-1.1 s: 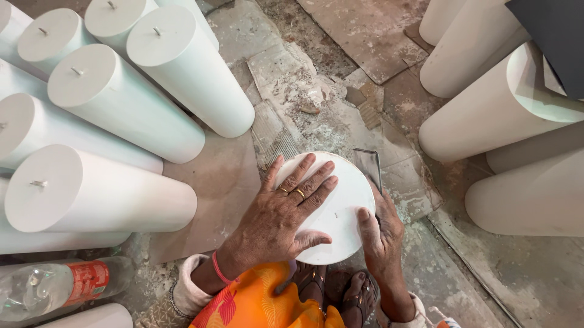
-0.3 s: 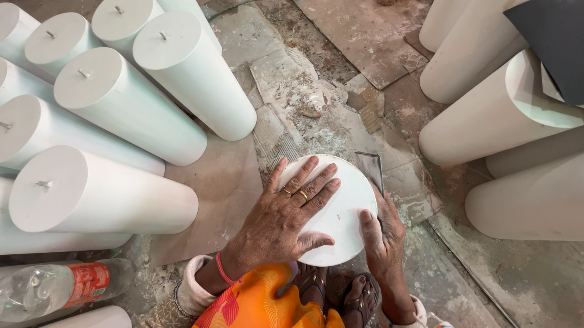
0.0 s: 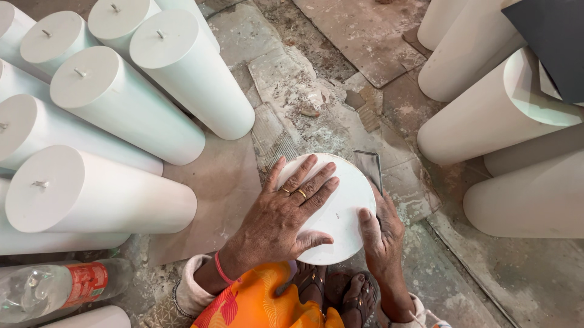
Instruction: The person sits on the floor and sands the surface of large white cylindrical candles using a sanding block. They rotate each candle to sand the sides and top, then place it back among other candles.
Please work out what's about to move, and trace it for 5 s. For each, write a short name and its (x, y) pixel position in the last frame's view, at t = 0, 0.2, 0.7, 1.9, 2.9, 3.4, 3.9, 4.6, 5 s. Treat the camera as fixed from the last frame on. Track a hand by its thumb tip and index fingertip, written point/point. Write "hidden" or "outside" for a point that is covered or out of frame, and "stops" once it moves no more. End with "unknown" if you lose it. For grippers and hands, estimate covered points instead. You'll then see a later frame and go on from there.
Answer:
large white cylindrical candle: (331, 210) (331, 211) (331, 212) (329, 214) (328, 215) (328, 215) (329, 216) (331, 211) (341, 195)
gray sanding block: (370, 173) (369, 173) (369, 173) (367, 175) (366, 175) (366, 176) (367, 177) (374, 173) (416, 168)
left hand: (331, 243)/(334, 179) (331, 243)/(333, 179) (331, 244)/(333, 180) (329, 247)/(330, 181) (328, 248)/(330, 182) (328, 249)/(330, 182) (327, 252)/(331, 183) (330, 243)/(333, 179) (337, 197)/(334, 148)
right hand: (365, 210)/(366, 184) (365, 210)/(366, 184) (365, 211)/(366, 185) (361, 212)/(363, 185) (360, 214)/(363, 187) (361, 214)/(363, 187) (362, 213)/(364, 187) (367, 211)/(372, 185) (407, 194)/(423, 169)

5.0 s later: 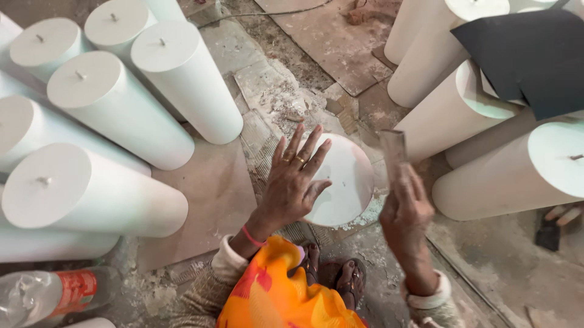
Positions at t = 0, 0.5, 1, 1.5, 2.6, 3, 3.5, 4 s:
gray sanding block: (395, 155) (364, 175) (358, 165) (354, 198) (356, 222) (361, 166) (366, 143) (367, 135)
left hand: (331, 183)/(328, 140) (316, 157)/(295, 124) (326, 154)/(322, 131) (328, 149)/(329, 127) (322, 153)/(324, 137) (326, 155)/(316, 131) (330, 160)/(316, 134) (325, 158)/(319, 138)
right hand: (389, 177)/(402, 154) (377, 215)/(354, 186) (343, 180)/(350, 142) (337, 237)/(345, 184) (332, 255)/(345, 203) (339, 189)/(355, 144) (350, 169)/(365, 131) (356, 154)/(370, 121)

